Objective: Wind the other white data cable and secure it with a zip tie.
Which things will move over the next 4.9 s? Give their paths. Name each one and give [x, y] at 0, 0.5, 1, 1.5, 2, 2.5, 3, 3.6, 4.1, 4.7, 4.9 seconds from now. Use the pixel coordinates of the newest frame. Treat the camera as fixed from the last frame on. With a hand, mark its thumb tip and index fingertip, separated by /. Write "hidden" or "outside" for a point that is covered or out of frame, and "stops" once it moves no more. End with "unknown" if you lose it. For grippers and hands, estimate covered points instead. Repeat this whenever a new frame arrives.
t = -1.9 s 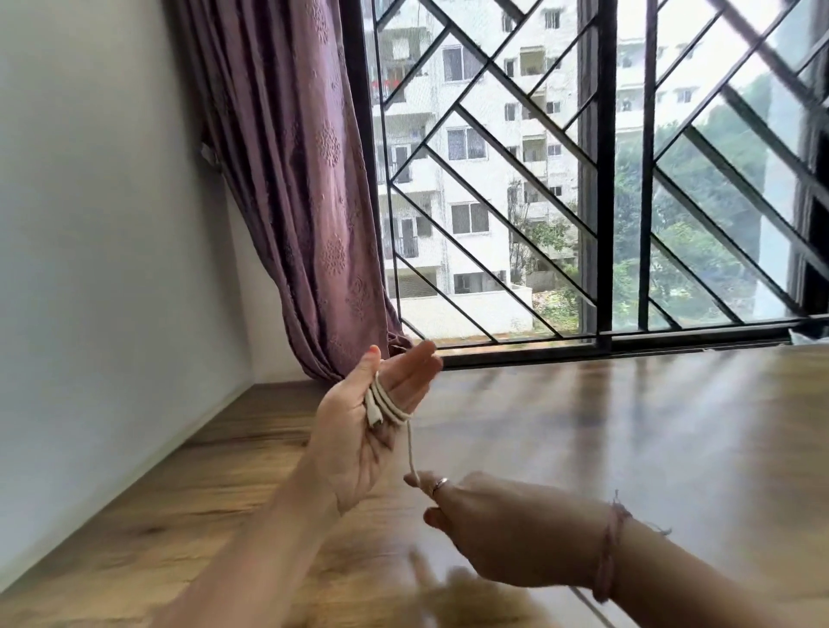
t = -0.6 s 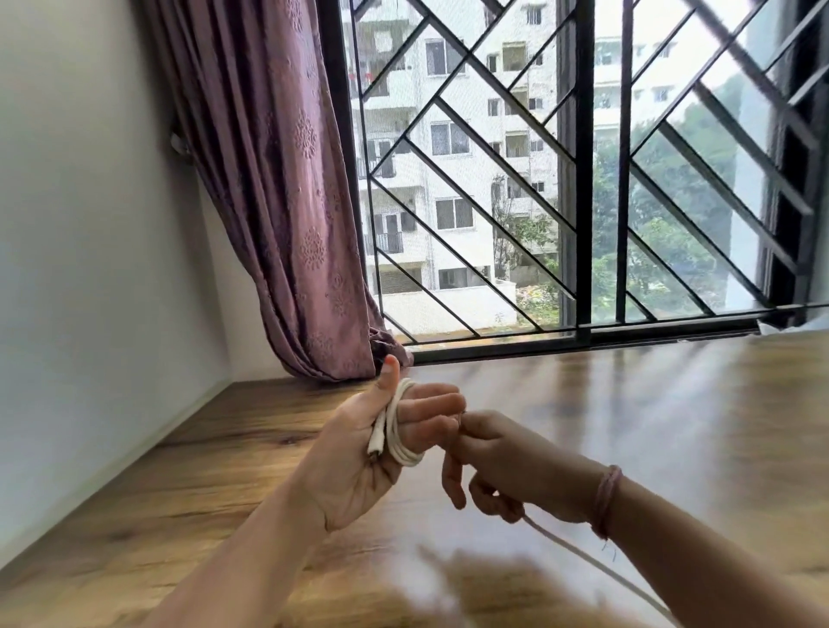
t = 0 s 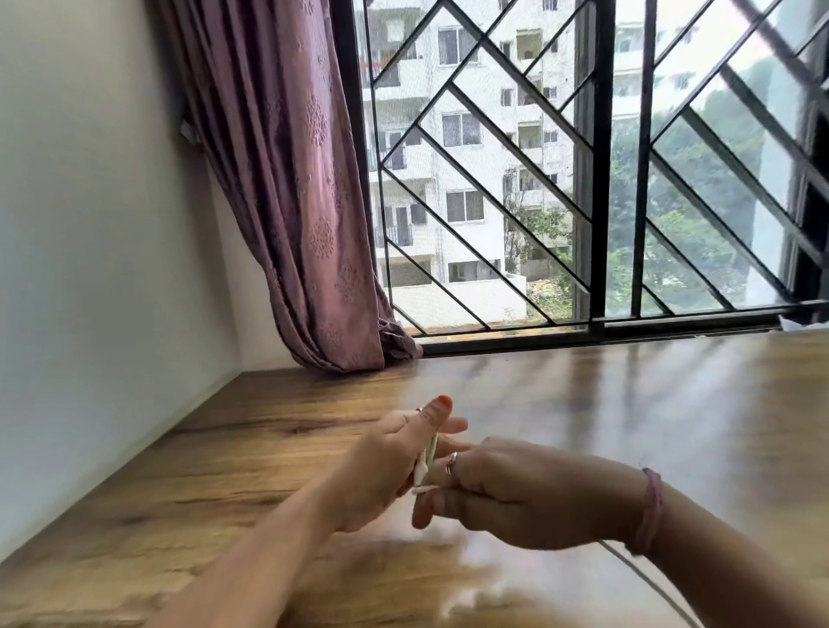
white data cable: [426, 461] [431, 476] [436, 459] [430, 433] [395, 400] [438, 484] [448, 455] [452, 431] [504, 426] [517, 445] [518, 448]
left hand: [451, 395]/[471, 428] [458, 409]/[497, 448] [453, 402]/[502, 450] [431, 367]/[489, 424] [389, 337]/[437, 362] [476, 413]/[507, 479] [445, 390]/[488, 436] [433, 370]/[433, 424] [493, 373]/[486, 412] [516, 397]/[500, 423] [519, 400]/[506, 426]
right hand: [422, 491]/[414, 512] [458, 454]/[439, 447] [450, 418]/[445, 414] [470, 382]/[467, 402] [430, 495]/[408, 454] [453, 461]/[473, 454] [448, 401]/[411, 429] [461, 393]/[423, 399] [511, 387]/[493, 381] [782, 411]/[762, 390] outside

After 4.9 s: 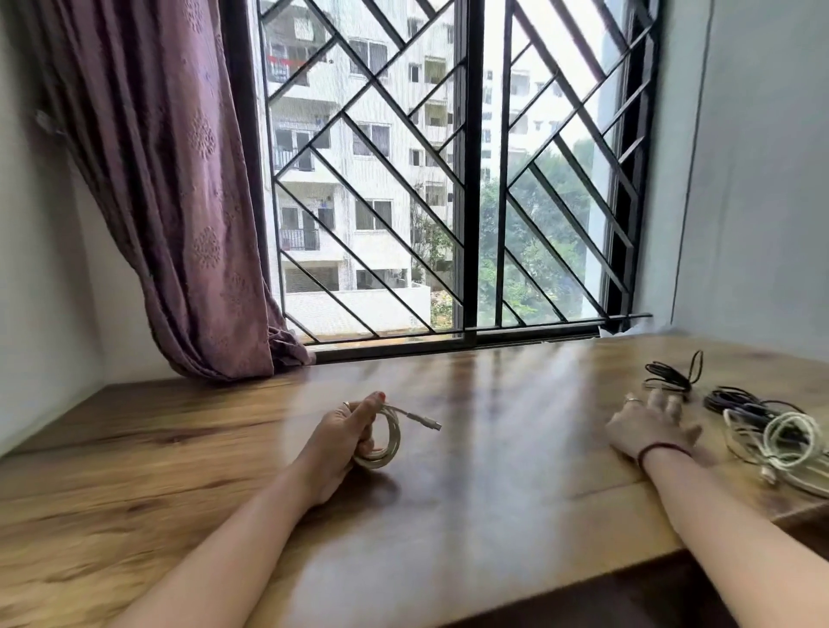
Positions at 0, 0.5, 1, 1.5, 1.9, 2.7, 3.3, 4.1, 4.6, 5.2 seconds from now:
white data cable: [380, 435] [375, 430] [364, 418] [352, 404] [351, 402] [369, 415] [372, 418] [373, 415] [375, 420] [375, 424]
black zip tie: [623, 410] [563, 407] [412, 356] [345, 376] [344, 389] [355, 379] [355, 375] [356, 370] [362, 373] [365, 382]
left hand: [382, 396]/[370, 418] [374, 390]/[365, 414] [360, 382]/[352, 404] [335, 366]/[341, 385] [336, 364]/[339, 393] [362, 366]/[368, 408] [364, 371]/[368, 392] [366, 380]/[366, 385] [370, 383]/[372, 389] [374, 391]/[378, 391]
right hand: [626, 422]/[633, 402] [572, 412]/[567, 406] [427, 354]/[414, 346] [367, 400]/[362, 387] [361, 400]/[361, 401] [375, 385]/[382, 394] [377, 395]/[382, 394] [379, 386]/[371, 379] [379, 380]/[375, 369] [375, 386]/[382, 377]

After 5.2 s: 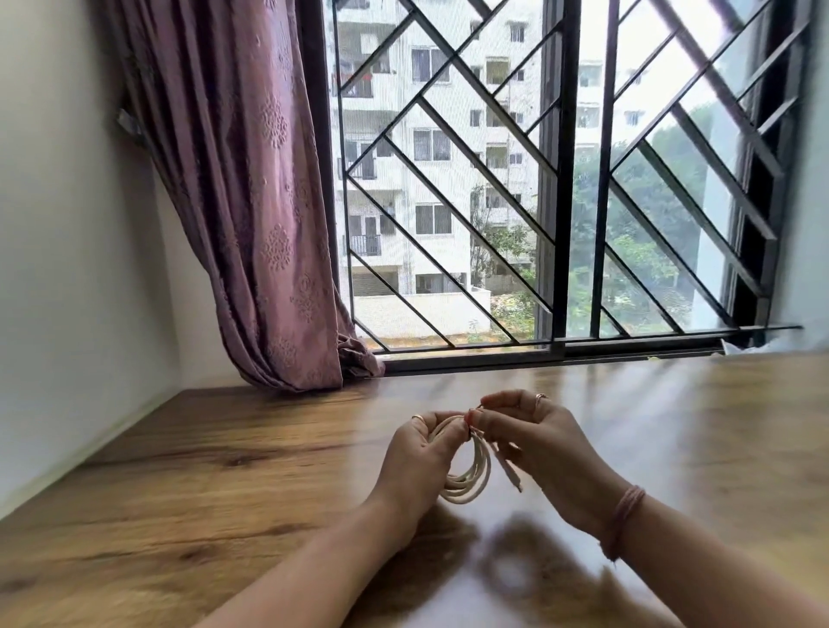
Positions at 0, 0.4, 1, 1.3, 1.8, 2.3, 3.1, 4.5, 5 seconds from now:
white data cable: [468, 465] [465, 465] [465, 466] [463, 465] [462, 466] [462, 466] [466, 468] [468, 454] [492, 463]
black zip tie: [471, 422] [474, 421] [467, 421] [467, 420] [468, 421] [467, 419] [481, 422] [481, 407] [509, 411]
left hand: [466, 422]/[469, 421] [462, 411]/[465, 421] [460, 412]/[462, 418] [458, 412]/[461, 417] [460, 413]/[462, 416] [462, 415]/[464, 416] [471, 417]/[480, 421] [483, 420]/[468, 435] [516, 442]/[502, 454]
right hand: [474, 420]/[479, 407] [476, 414]/[479, 406] [475, 420]/[477, 418] [477, 420]/[486, 421] [473, 421]/[478, 421] [465, 422]/[465, 416] [486, 414]/[479, 416] [486, 386]/[483, 392] [504, 377]/[498, 388]

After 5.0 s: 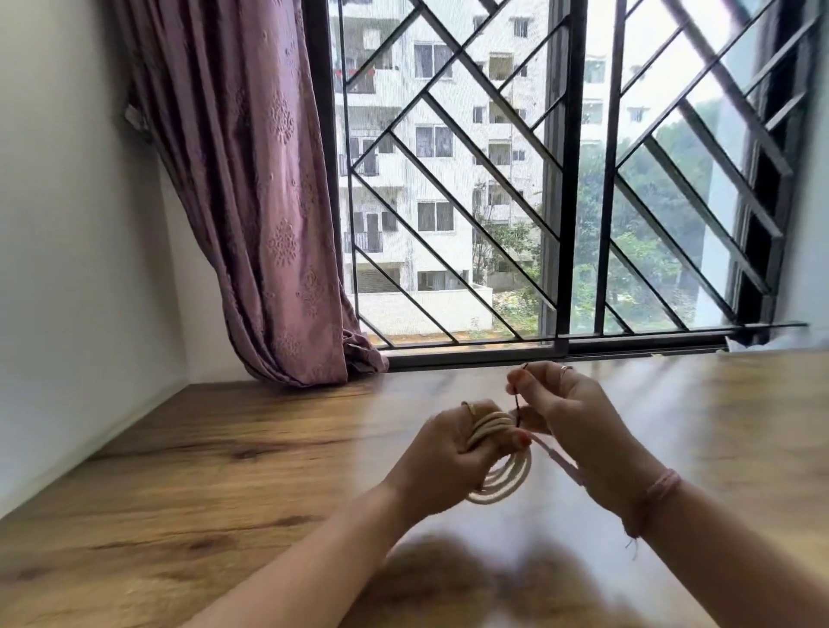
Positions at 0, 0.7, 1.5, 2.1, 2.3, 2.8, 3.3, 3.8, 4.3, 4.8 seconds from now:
white data cable: [500, 457] [489, 442] [479, 449] [491, 448] [489, 449] [513, 461] [719, 549] outside outside outside
black zip tie: [517, 405] [500, 391] [487, 409] [490, 404] [512, 415] [579, 450] [675, 498] hidden hidden hidden
left hand: [524, 436]/[510, 447] [504, 402]/[489, 428] [488, 414]/[494, 422] [502, 408]/[509, 413] [492, 415]/[516, 426] [524, 434]/[506, 428] [706, 474]/[696, 532] outside outside outside
right hand: [511, 372]/[506, 383] [497, 376]/[496, 386] [522, 366]/[493, 382] [507, 430]/[482, 398] [494, 431]/[478, 391] [510, 423]/[497, 399] [695, 499]/[658, 476] outside outside outside

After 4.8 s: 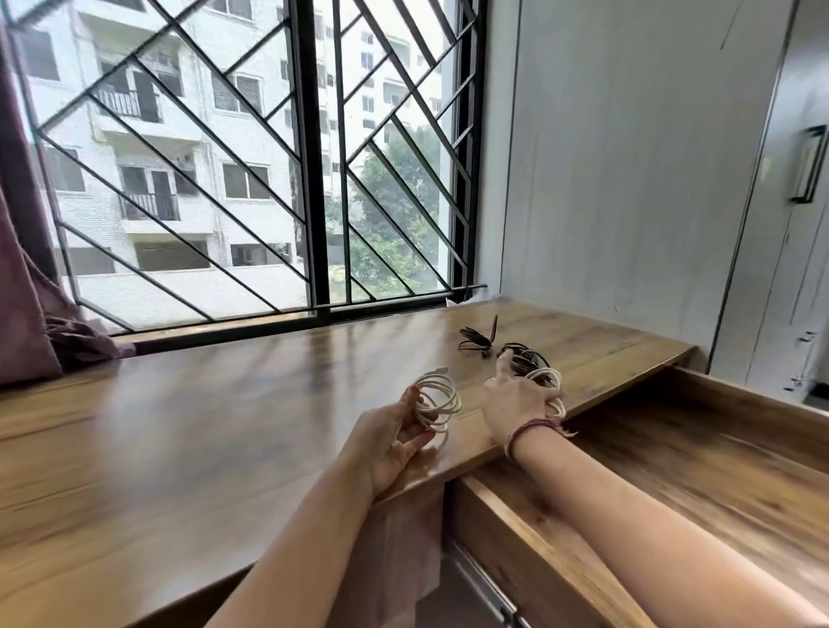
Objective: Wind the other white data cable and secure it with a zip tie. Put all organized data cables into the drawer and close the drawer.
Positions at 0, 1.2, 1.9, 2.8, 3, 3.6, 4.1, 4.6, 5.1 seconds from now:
white data cable: [437, 399] [579, 464] outside outside stops
tied white data cable: [547, 390] [618, 433] outside outside stops
black coiled cable with silver plug: [531, 364] [531, 364] [531, 364] [531, 364] [531, 364] [531, 364] [538, 385] [623, 392] outside
black coiled cable: [516, 354] [516, 354] [516, 354] [516, 354] [516, 354] [516, 354] [521, 353] [526, 369] [581, 394]
left hand: [418, 393]/[430, 399] [560, 448]/[575, 473] outside [535, 423]/[537, 433] [478, 398]/[479, 392] [489, 359]/[495, 345] [544, 359]/[522, 360] [535, 377]/[528, 366] [592, 409]/[581, 395]
right hand: [507, 390]/[503, 372] [623, 455]/[629, 459] outside [713, 467]/[695, 462] [617, 399]/[597, 393] [546, 391]/[529, 378] [560, 401]/[545, 389] [633, 415]/[628, 403] outside

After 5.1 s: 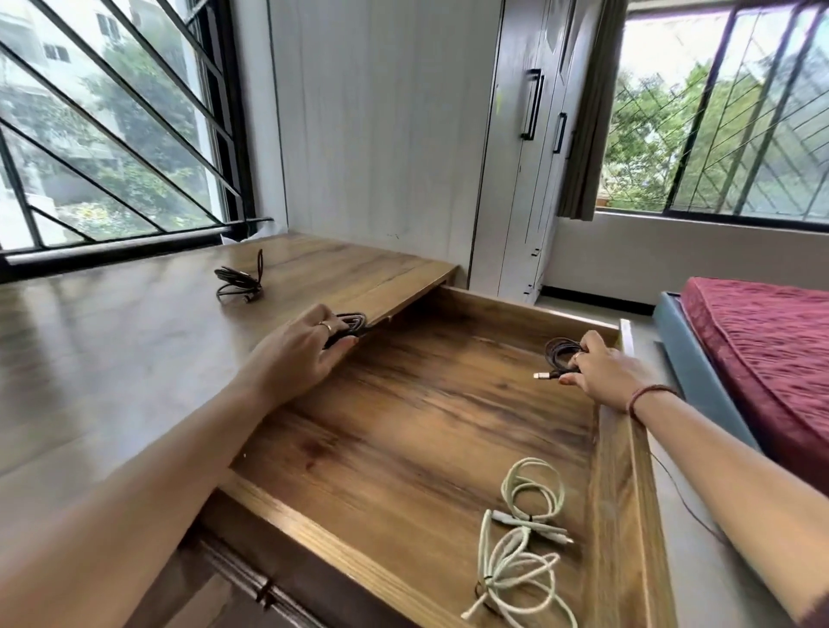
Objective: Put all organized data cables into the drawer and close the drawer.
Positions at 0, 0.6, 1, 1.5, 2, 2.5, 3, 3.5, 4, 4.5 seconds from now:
black coiled cable with silver plug: [561, 356] [561, 358] [561, 377] stops
black coiled cable: [346, 328] [548, 406] [565, 442] [551, 445] stops
thin black looped cable: [240, 282] [240, 282] [240, 282] [240, 282] [240, 282] [240, 282] [237, 291] [259, 305] [358, 349] [452, 380]
left hand: [351, 343]/[343, 329] [546, 420]/[548, 404] [561, 459]/[556, 449] [354, 333]/[357, 332] [190, 322]/[187, 313] [225, 298]/[214, 258] [237, 310]/[232, 269] [233, 274]/[289, 302] [325, 307]/[340, 356] [340, 419]/[337, 409]
right hand: [558, 379]/[573, 369] [561, 371]/[574, 361] [555, 379]/[569, 382] [517, 328]/[529, 340] [319, 296]/[307, 289] [263, 288]/[245, 274] [244, 306]/[240, 292] [280, 316]/[260, 305] [382, 348]/[359, 349] [463, 386]/[464, 383]

